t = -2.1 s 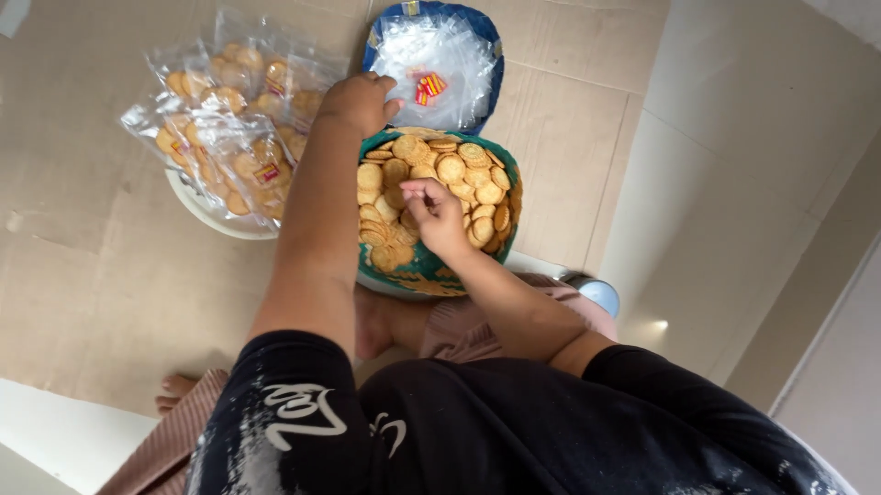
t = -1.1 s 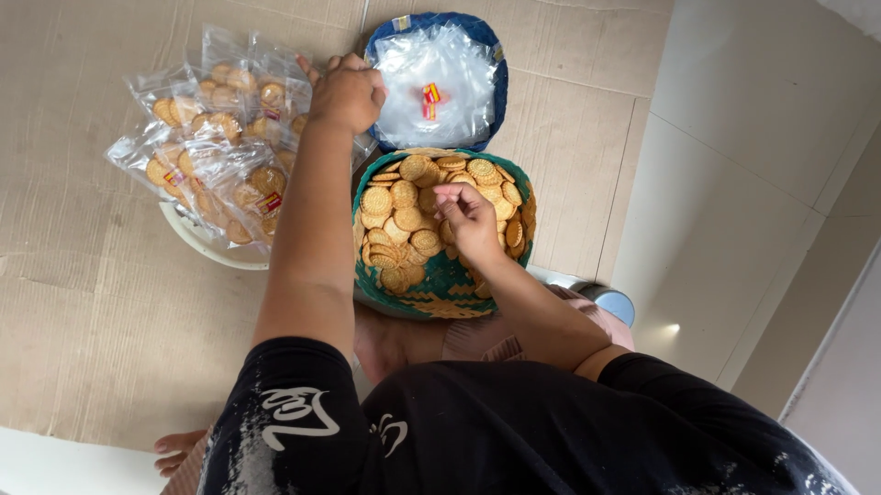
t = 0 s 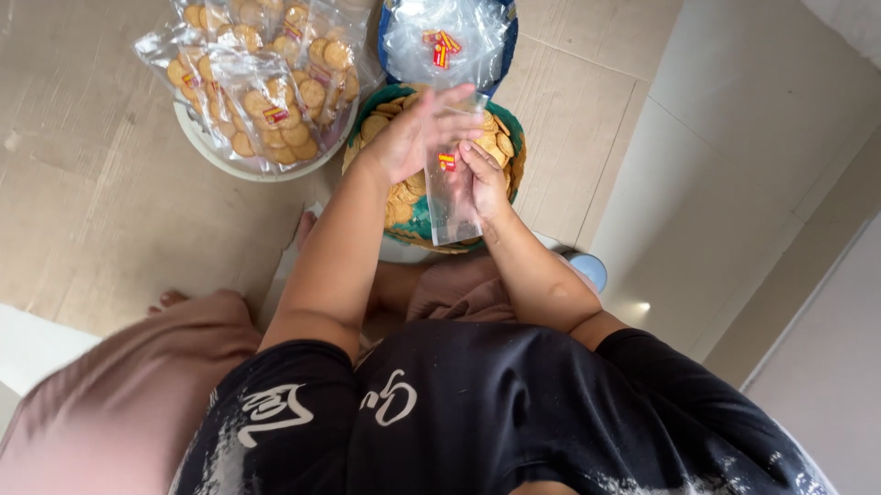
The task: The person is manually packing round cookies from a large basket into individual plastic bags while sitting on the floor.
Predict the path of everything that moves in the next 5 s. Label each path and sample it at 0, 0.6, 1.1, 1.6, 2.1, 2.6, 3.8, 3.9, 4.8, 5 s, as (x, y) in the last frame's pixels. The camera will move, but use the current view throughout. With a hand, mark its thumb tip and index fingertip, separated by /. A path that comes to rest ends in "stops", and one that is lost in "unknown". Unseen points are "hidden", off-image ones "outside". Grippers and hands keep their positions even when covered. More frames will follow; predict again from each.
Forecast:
clear plastic bag with red label: (454, 168) (448, 162) (438, 201) (435, 155) (462, 148) (477, 166) (469, 160) (467, 160) (476, 160) (483, 167)
round golden cookie: hidden hidden hidden hidden hidden (516, 141) (464, 204) (463, 204) (472, 208) (469, 211)
left hand: (426, 93)/(473, 87) (453, 109)/(491, 93) (451, 188)/(472, 157) (391, 136)/(441, 111) (415, 122)/(471, 104) (448, 126)/(500, 129) (427, 118)/(486, 115) (423, 119)/(480, 113) (438, 126)/(493, 121) (451, 130)/(503, 129)
right hand: (466, 150)/(460, 146) (504, 137)/(530, 102) (478, 188)/(476, 177) (505, 114)/(510, 119) (449, 207)/(447, 195) (525, 153)/(527, 151) (501, 191)/(482, 184) (487, 198)/(469, 192) (464, 206)/(462, 196) (498, 200)/(501, 191)

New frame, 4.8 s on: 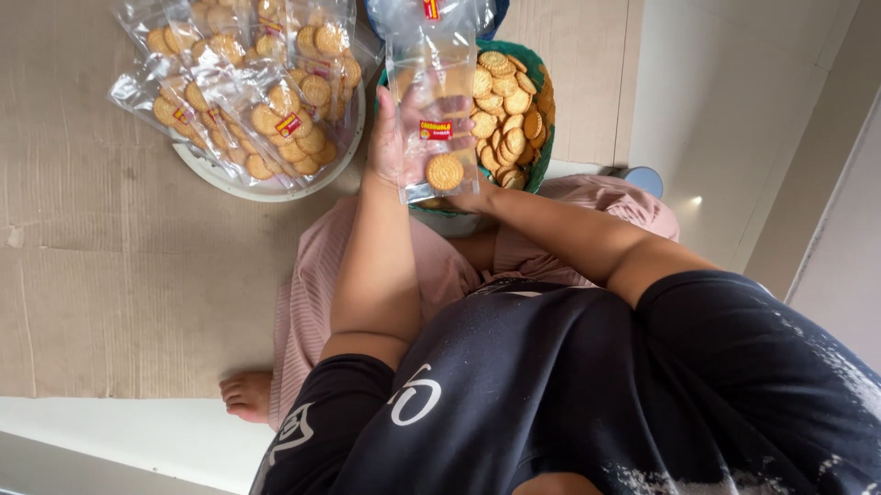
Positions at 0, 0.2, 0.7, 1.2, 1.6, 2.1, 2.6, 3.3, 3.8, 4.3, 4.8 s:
clear plastic bag with red label: (434, 118) (442, 123) (442, 132) (457, 142) (461, 147) (467, 80) (485, 77) (479, 89) (484, 89) (481, 97) (477, 101)
round golden cookie: (445, 172) (440, 175) (430, 181) (436, 188) (436, 191) (421, 113) (432, 87) (430, 79) (432, 74) (431, 85) (431, 87)
round golden cookie: hidden hidden (532, 41) (530, 37) (491, 89) (444, 98) (458, 80) (455, 86) (455, 89) (455, 105) (450, 113)
left hand: (379, 93)/(441, 68) (391, 93)/(453, 74) (399, 99)/(457, 90) (416, 109)/(473, 103) (429, 119)/(479, 117) (342, 86)/(440, 65) (446, 115)/(441, 91) (428, 97)/(433, 74) (427, 97)/(431, 85) (422, 95)/(424, 94) (426, 89)/(429, 78)
right hand: (442, 171)/(437, 161) (477, 155)/(477, 144) (544, 42)/(542, 33) (534, 55)/(550, 27) (502, 97)/(515, 76) (518, 55)/(532, 65) (529, 93)/(510, 65) (505, 111)/(484, 72) (506, 111)/(490, 90) (501, 117)/(488, 103) (500, 119)/(488, 109)

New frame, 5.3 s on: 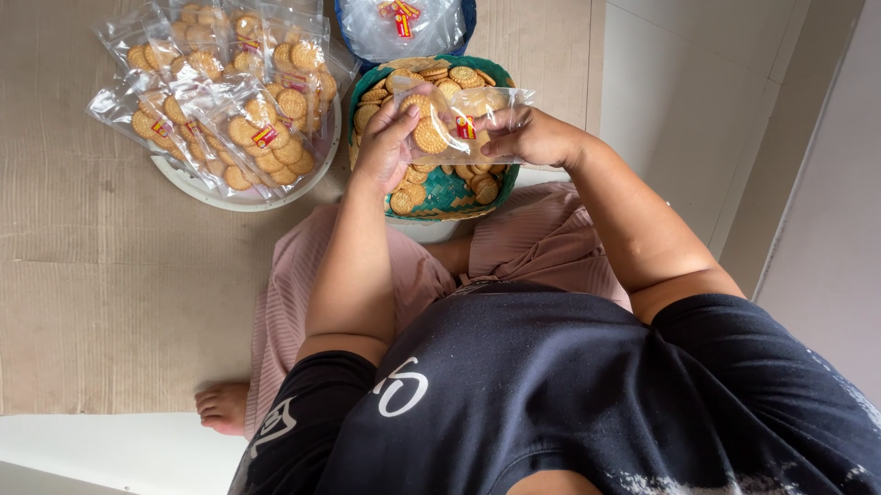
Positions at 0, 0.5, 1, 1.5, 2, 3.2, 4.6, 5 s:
clear plastic bag with red label: (461, 124) (461, 133) (481, 135) (476, 148) (457, 94) (361, 70) (419, 81) (437, 92)
round golden cookie: (416, 109) (422, 116) (439, 157) (426, 130) (413, 100) (331, 88) (375, 92) (387, 98)
round golden cookie: (431, 135) (433, 145) (459, 168) (467, 182) (428, 120) (361, 100) (394, 117) (404, 121)
round golden cookie: hidden hidden hidden hidden hidden hidden (521, 84) (536, 50)
left hand: (416, 113)/(425, 89) (423, 117)/(433, 95) (440, 144)/(450, 130) (457, 177)/(465, 165) (413, 97)/(413, 81) (337, 88)/(327, 65) (388, 101)/(376, 68) (403, 107)/(388, 71)
right hand: (491, 151)/(472, 136) (493, 163)/(469, 142) (509, 140)/(506, 130) (480, 142)/(482, 138) (511, 74)/(521, 69) (455, 157)/(447, 154) (531, 87)/(542, 63) (551, 51)/(560, 37)

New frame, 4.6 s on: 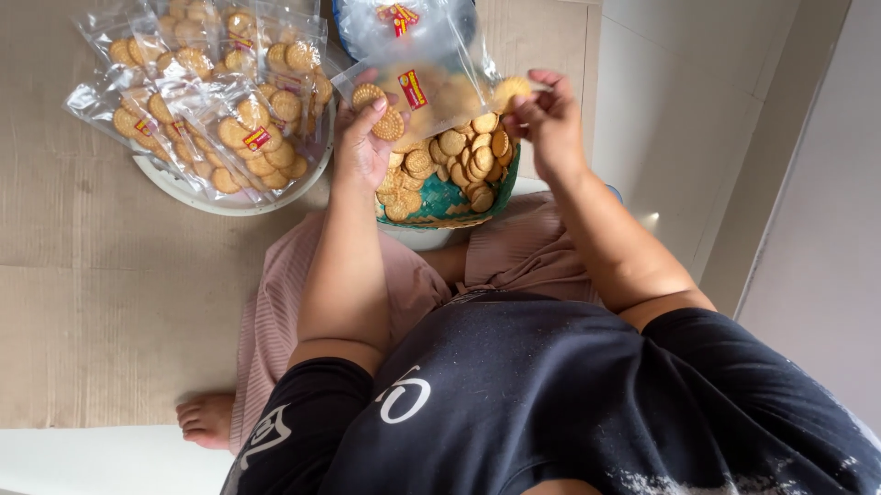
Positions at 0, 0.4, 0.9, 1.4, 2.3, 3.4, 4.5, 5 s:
clear plastic bag with red label: (412, 89) (430, 100) (435, 108) (444, 124) (453, 120) (460, 120) (443, 110) (409, 75)
round golden cookie: (368, 99) (379, 104) (385, 108) (397, 116) (410, 116) (409, 122) (393, 121) hidden
round golden cookie: (387, 124) (396, 128) (400, 132) (410, 141) (421, 140) (426, 149) (412, 145) (388, 129)
round golden cookie: (512, 95) (528, 63) (510, 88) (440, 126) (453, 120) (443, 115) (423, 108) (384, 88)
left hand: (381, 108)/(369, 75) (395, 115)/(381, 78) (400, 118)/(387, 84) (415, 128)/(402, 79) (433, 135)/(415, 81) (422, 120)/(434, 98) (419, 118)/(420, 88) (380, 98)/(378, 78)
right hand: (522, 98)/(532, 75) (542, 65)/(551, 52) (517, 82)/(535, 78) (481, 153)/(468, 116) (475, 142)/(476, 128) (497, 133)/(479, 115) (498, 109)/(503, 106) (489, 145)/(486, 132)

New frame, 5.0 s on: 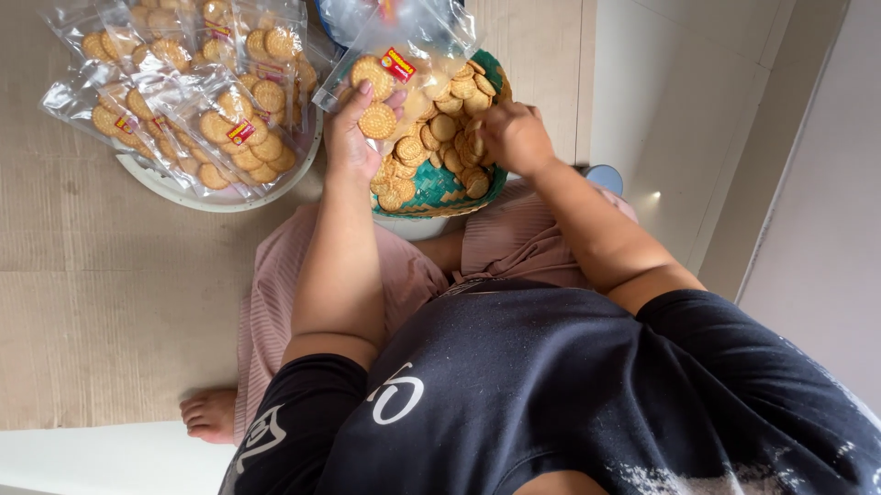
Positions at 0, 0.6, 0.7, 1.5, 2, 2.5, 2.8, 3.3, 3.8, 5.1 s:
clear plastic bag with red label: (396, 63) (404, 69) (405, 72) (429, 98) (431, 105) (430, 106) (429, 105) (433, 112) (434, 114) (440, 109)
round golden cookie: (377, 120) (383, 124) (384, 125) (395, 137) (394, 140) (395, 141) (398, 141) (400, 144) (401, 143) (413, 148)
round golden cookie: (372, 77) (380, 83) (381, 84) (404, 100) (406, 104) (408, 105) (409, 105) (414, 108) (415, 109) (424, 105)
round golden cookie: hidden hidden hidden (527, 48) (513, 70) (478, 100) (470, 100) (455, 122) (440, 126) (441, 130)
left hand: (367, 88)/(365, 67) (374, 93)/(373, 77) (377, 95)/(376, 77) (396, 113)/(401, 89) (397, 115)/(403, 92) (399, 115)/(407, 92) (401, 116)/(406, 92) (406, 119)/(409, 96) (408, 117)/(408, 96) (426, 132)/(425, 81)
right hand: (483, 132)/(479, 119) (482, 148)/(480, 128) (487, 148)/(482, 126) (540, 57)/(548, 44) (529, 67)/(527, 48) (495, 91)/(478, 79) (480, 111)/(470, 79) (479, 124)/(464, 107) (473, 126)/(453, 102) (470, 117)/(466, 109)

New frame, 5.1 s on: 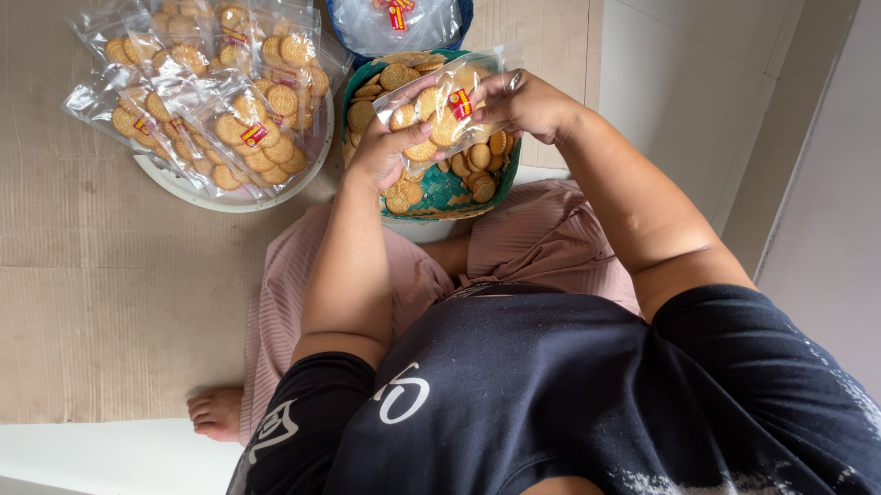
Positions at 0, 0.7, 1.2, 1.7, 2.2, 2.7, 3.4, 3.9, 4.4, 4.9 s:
clear plastic bag with red label: (447, 109) (449, 110) (435, 102) (401, 79) (406, 73) (408, 75) (422, 80) (426, 88) (432, 95) (433, 96)
round golden cookie: (403, 118) (400, 118) (388, 111) (357, 96) (359, 93) (360, 94) (367, 94) (371, 99) (378, 102) (379, 101)
round golden cookie: (420, 147) (417, 145) (404, 138) (382, 121) (384, 119) (385, 120) (388, 124) (390, 129) stops
round golden cookie: (431, 104) (428, 104) (415, 95) (378, 72) (380, 71) (382, 70) (392, 77) (398, 85) (407, 89) (409, 89)
round golden cookie: (447, 129) (441, 129) (428, 121) (399, 96) (401, 95) (402, 95) (410, 104) (412, 112) (418, 117) (419, 117)
round golden cookie: hidden hidden hidden hidden hidden hidden hidden (523, 42) (504, 56) (490, 75)
left hand: (432, 131)/(432, 81) (427, 122)/(430, 103) (413, 112)/(403, 88) (381, 95)/(371, 69) (382, 94)/(371, 66) (384, 93)/(374, 67) (391, 99)/(382, 71) (393, 105)/(389, 78) (400, 108)/(398, 84) (402, 109)/(399, 82)
right hand: (477, 117)/(472, 108) (492, 124)/(463, 102) (490, 100)/(471, 86) (465, 173)/(491, 158) (477, 171)/(487, 168) (480, 158)/(478, 154) (481, 165)/(478, 164) (541, 48)/(556, 29) (519, 59)/(522, 39) (499, 93)/(500, 70)

